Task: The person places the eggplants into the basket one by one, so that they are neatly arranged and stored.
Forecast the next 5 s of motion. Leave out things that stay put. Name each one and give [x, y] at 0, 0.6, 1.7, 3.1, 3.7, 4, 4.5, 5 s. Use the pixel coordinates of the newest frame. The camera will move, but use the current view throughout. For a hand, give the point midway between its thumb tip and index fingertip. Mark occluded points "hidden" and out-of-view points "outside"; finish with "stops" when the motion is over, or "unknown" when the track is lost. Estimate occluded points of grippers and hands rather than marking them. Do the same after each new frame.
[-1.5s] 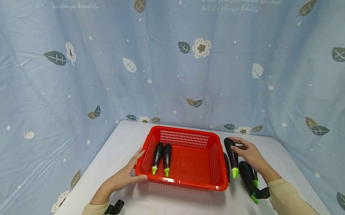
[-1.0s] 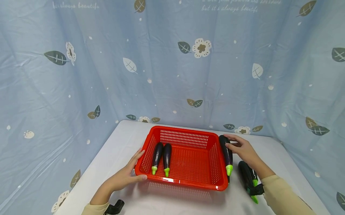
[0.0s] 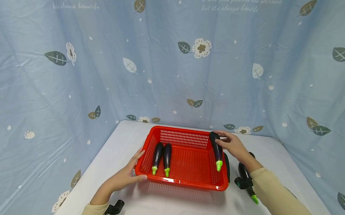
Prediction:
dark purple eggplant with green stem: [217, 150] [209, 150] [195, 152] [183, 155] [180, 158] [176, 159] stops
right hand: [215, 137] [207, 137] [191, 139] [178, 145] [175, 149] [174, 151] [175, 150] [177, 148]

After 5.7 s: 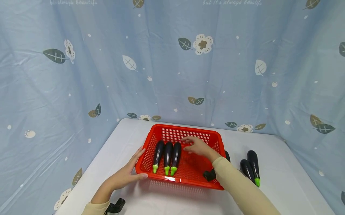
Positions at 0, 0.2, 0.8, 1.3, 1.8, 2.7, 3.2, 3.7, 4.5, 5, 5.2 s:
right hand: [181, 146] [184, 146] [190, 144] [194, 139] [200, 136] [213, 135] [218, 136] [225, 137] [238, 143] [246, 146] [249, 147]

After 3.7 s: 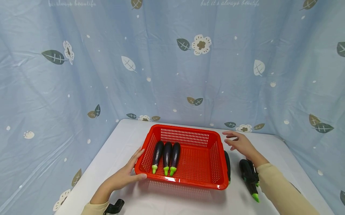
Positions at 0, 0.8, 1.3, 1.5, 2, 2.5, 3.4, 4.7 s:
right hand: [223, 137] [237, 143] [245, 146] [248, 146] [252, 151] [250, 154] [256, 157] [254, 151]

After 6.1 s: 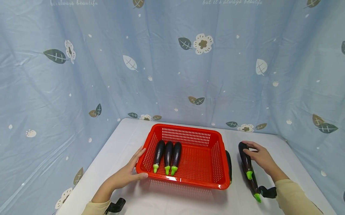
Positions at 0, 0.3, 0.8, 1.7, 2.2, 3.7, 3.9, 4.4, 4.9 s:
dark purple eggplant with green stem: [246, 159] [245, 158] [242, 155] [235, 150] [230, 147] [210, 144] [206, 144] [200, 148] [194, 151]
right hand: [244, 147] [242, 145] [239, 142] [234, 136] [227, 134] [206, 131] [202, 132] [195, 136] [190, 140]

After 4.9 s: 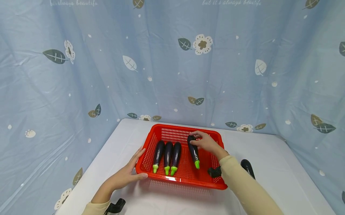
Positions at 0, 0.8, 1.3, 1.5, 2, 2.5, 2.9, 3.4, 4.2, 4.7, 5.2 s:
dark purple eggplant with green stem: [194, 151] [189, 156] [185, 159] stops
right hand: [189, 140] [183, 146] [183, 149] [184, 149] [186, 148] [188, 147] [192, 145] [196, 142] [203, 139] [209, 137] [217, 137]

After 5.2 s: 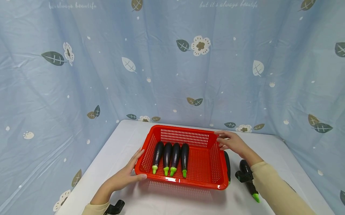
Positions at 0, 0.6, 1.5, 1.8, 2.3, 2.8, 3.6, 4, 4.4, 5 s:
dark purple eggplant with green stem: [248, 180] [248, 180] [248, 180] [248, 180] [248, 180] [246, 176] [246, 175] [246, 173] stops
right hand: [216, 137] [223, 140] [235, 150] [238, 153] [242, 157] [243, 163] [243, 164] [242, 162] stops

